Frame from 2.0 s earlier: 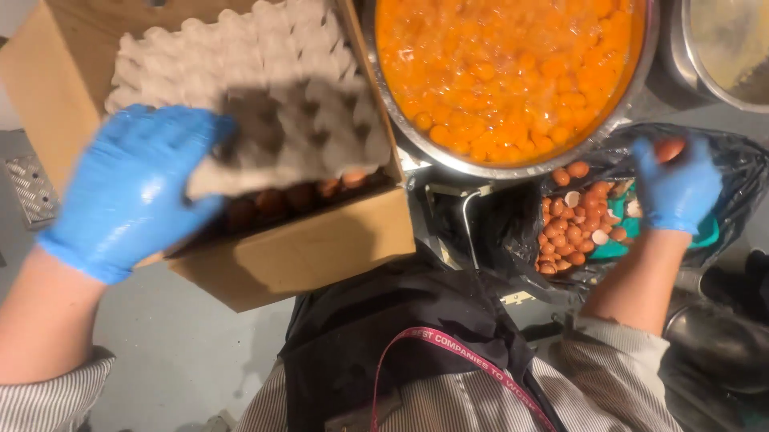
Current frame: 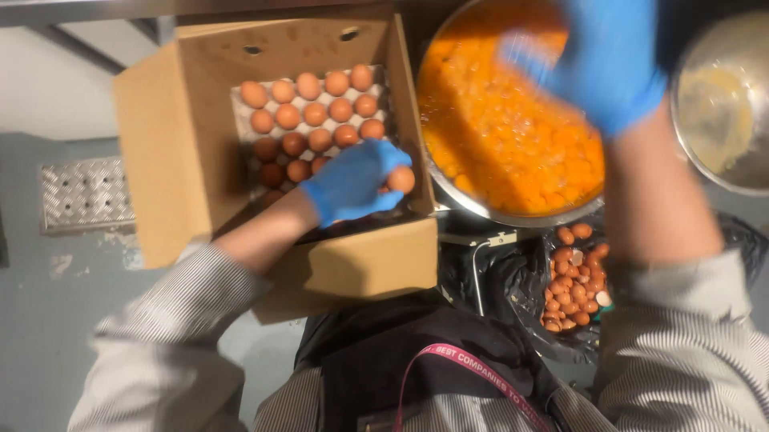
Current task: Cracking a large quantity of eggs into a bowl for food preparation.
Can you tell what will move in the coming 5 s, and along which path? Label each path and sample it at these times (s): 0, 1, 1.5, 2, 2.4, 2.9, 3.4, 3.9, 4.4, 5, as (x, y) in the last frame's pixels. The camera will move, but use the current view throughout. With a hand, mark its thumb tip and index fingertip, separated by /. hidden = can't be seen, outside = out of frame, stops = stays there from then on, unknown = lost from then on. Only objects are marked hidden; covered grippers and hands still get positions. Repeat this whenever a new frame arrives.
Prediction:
brown egg: (400, 180) (555, 153) hidden hidden hidden hidden hidden hidden hidden hidden
brown egg: hidden hidden (360, 142) (519, 186) (575, 189) (684, 220) hidden hidden hidden hidden
brown egg: hidden (393, 143) (393, 143) (393, 143) (377, 158) (362, 133) (534, 175) (574, 159) hidden hidden
brown egg: (371, 130) (371, 130) (371, 130) (371, 130) (371, 130) (371, 130) (371, 130) (360, 121) (414, 117) (548, 200)
brown egg: (365, 106) (365, 106) (365, 106) (365, 106) (365, 106) (365, 106) (365, 106) hidden hidden (350, 108)
left hand: (398, 195)/(398, 177) (375, 181)/(370, 164) (365, 148)/(357, 134) (486, 197)/(483, 155) (377, 162)/(369, 147) (373, 151)/(370, 122) (480, 161)/(469, 154) (359, 127)/(354, 113) (420, 141)/(417, 110) (355, 89)/(352, 83)

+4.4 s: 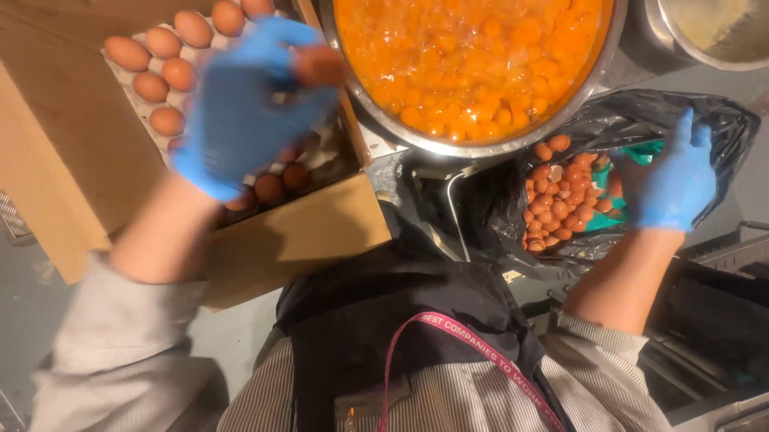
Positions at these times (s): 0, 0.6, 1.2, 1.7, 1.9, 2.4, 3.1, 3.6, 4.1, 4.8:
brown egg: (318, 66) (519, 132) (665, 150) hidden hidden hidden hidden hidden hidden hidden
brown egg: hidden (265, 62) (253, 19) (514, 118) (519, 128) (540, 100) (659, 132) hidden hidden hidden
brown egg: (257, 5) (257, 5) (257, 5) (257, 5) (260, 7) (267, 11) (259, 31) (512, 129) (543, 100) hidden
brown egg: (296, 176) (296, 176) (296, 176) (296, 176) (296, 176) (296, 176) (296, 176) (296, 176) (296, 176) (370, 138)
left hand: (334, 97)/(320, 56) (262, 35)/(258, 28) (256, 32)/(265, 14) (393, 83)/(405, 73) outside/(265, 21) (263, 8)/(262, 15) (272, 43)/(267, 35) (452, 169)/(447, 116) (291, 194)/(305, 184) (366, 159)/(372, 109)
right hand: (611, 146)/(674, 104) (505, 131)/(524, 112) (638, 148)/(705, 118) (491, 122)/(500, 106) (500, 122)/(512, 109) (517, 108)/(537, 90) (642, 127)/(673, 107) (489, 135)/(504, 105) (523, 100)/(546, 89) (591, 153)/(621, 122)

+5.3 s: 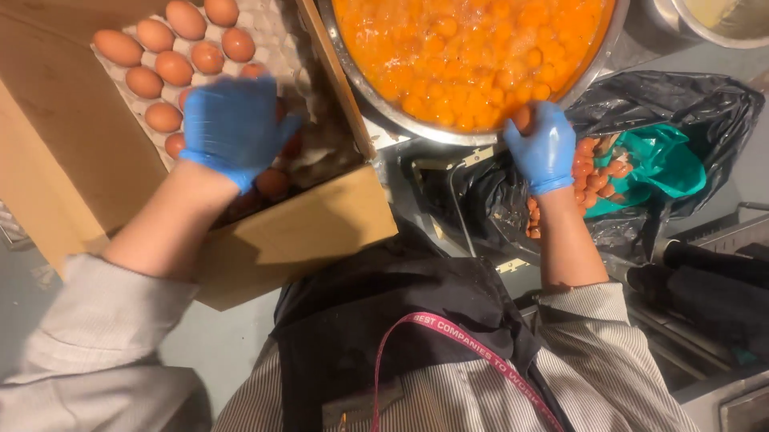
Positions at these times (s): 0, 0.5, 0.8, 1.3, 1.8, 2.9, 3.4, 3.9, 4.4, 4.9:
brown egg: (523, 118) (576, 41) hidden hidden hidden hidden hidden hidden hidden hidden
brown egg: (291, 144) (283, 137) (307, 90) (506, 125) (545, 57) hidden hidden hidden hidden hidden
brown egg: (264, 108) (264, 108) (266, 108) (268, 108) (270, 107) (514, 98) (686, 82) hidden hidden hidden
brown egg: (254, 73) (254, 73) (254, 73) (254, 73) (254, 73) (254, 73) (242, 87) (482, 133) (551, 96) (697, 85)
brown egg: (238, 44) (238, 44) (238, 44) (238, 44) (238, 44) (238, 44) (238, 44) (238, 44) (239, 55) (217, 43)
left hand: (307, 116)/(274, 106) (279, 142)/(272, 124) (323, 124)/(315, 64) (318, 107)/(299, 88) (259, 108)/(248, 100) (271, 106)/(256, 85) (229, 88)/(222, 73) (476, 140)/(479, 82) (246, 61)/(242, 27) (219, 55)/(216, 40)
right hand: (509, 122)/(529, 113) (561, 48)/(578, 32) (630, 139)/(704, 107) (492, 123)/(512, 96) (527, 63)/(549, 49) (496, 103)/(509, 87) (660, 85)/(671, 70) (465, 138)/(486, 88) (528, 93)/(551, 72) (654, 88)/(689, 71)

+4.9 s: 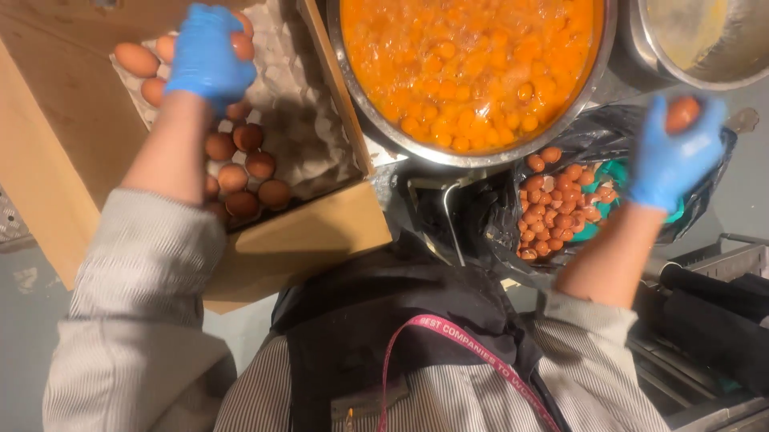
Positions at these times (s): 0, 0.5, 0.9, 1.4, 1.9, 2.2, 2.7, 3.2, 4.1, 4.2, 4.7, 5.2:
brown egg: (240, 47) (507, 137) (536, 133) (597, 95) hidden hidden hidden hidden hidden hidden hidden hidden
brown egg: (242, 23) (242, 23) (243, 21) (244, 19) (515, 141) (523, 154) (551, 84) hidden hidden hidden hidden hidden
brown egg: (214, 32) (214, 32) (214, 32) (214, 32) (214, 32) (214, 32) (214, 32) (359, 89) (518, 152) (525, 142) (617, 112) hidden
brown egg: (274, 193) (274, 193) (274, 193) (274, 193) (274, 193) (274, 193) (274, 193) (274, 193) (274, 193) (274, 193) (277, 203) (483, 174)
left hand: (240, 59)/(239, 45) (478, 147)/(484, 107) (268, 47)/(260, 26) (251, 34)/(242, 5) (504, 136)/(505, 105) (302, 43)/(298, 34) (255, 45)/(261, 12) (206, 59)/(204, 30) (285, 172)/(275, 166) (272, 196)/(271, 189) (277, 196)/(272, 191) (455, 192)/(438, 137)
right hand: (644, 115)/(675, 101) (484, 132)/(513, 108) (517, 135)/(534, 117) (577, 98)/(594, 78) (487, 149)/(524, 103) (510, 154)/(526, 137) (534, 83)/(542, 75) (642, 185)/(688, 173) (499, 153)/(519, 135) (502, 145)/(523, 126) (594, 109)/(612, 94) (459, 177)/(494, 132)

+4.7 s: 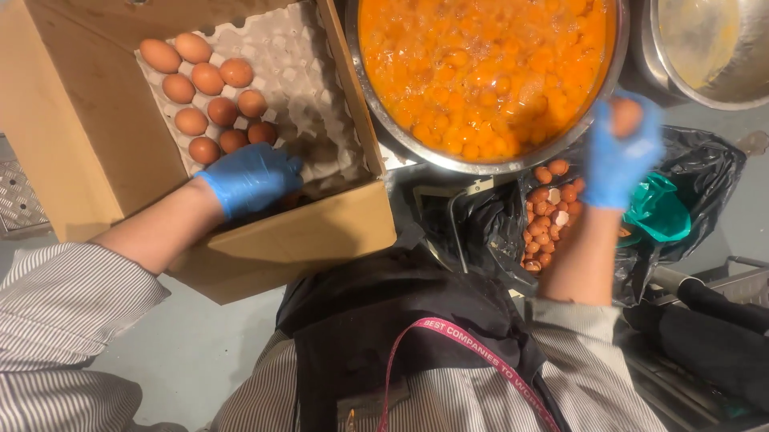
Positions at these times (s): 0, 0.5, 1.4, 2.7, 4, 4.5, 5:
brown egg: (288, 192) (473, 165) (568, 103) hidden hidden hidden hidden
brown egg: (281, 158) (281, 158) hidden (544, 104) hidden hidden hidden
brown egg: (262, 133) (262, 133) hidden (278, 135) (535, 155) (575, 90) hidden
brown egg: (237, 72) (237, 72) (237, 72) (237, 72) hidden (247, 68) (469, 120)
left hand: (287, 190)/(282, 185) (462, 188)/(448, 135) (265, 147)/(265, 137) (270, 146)/(261, 139) (296, 77)/(284, 51) (240, 84)/(233, 79) (451, 149)/(468, 92)
right hand: (601, 115)/(620, 101) (467, 175)/(502, 131) (547, 102)/(569, 90) (525, 101)/(553, 88) (520, 153)/(534, 139) (553, 95)/(575, 89) (543, 165)/(595, 125)

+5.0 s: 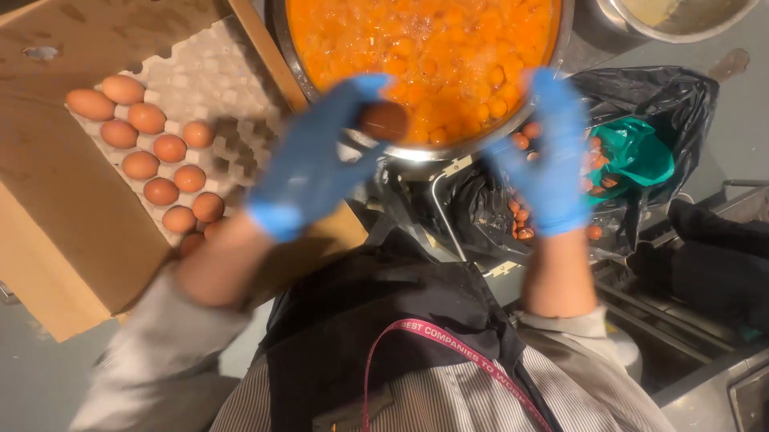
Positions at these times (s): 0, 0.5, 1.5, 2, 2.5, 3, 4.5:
brown egg: (383, 120) (511, 118) (548, 36) hidden hidden hidden hidden
brown egg: (197, 134) (197, 134) (202, 123) (409, 124) (497, 111) (605, 79) hidden
brown egg: (123, 89) (123, 89) (123, 89) (123, 89) (127, 78) (130, 69) hidden
left hand: (378, 151)/(379, 89) (224, 144)/(196, 126) (206, 136)/(205, 132) (409, 149)/(400, 95) (151, 88)/(126, 79) (134, 79)/(118, 60) (496, 163)/(526, 135)
right hand: (490, 141)/(530, 91) (486, 122)/(503, 102) (531, 48)/(549, 25) (487, 129)/(524, 73) (479, 119)/(498, 98) (574, 84)/(598, 71) (405, 138)/(404, 131)

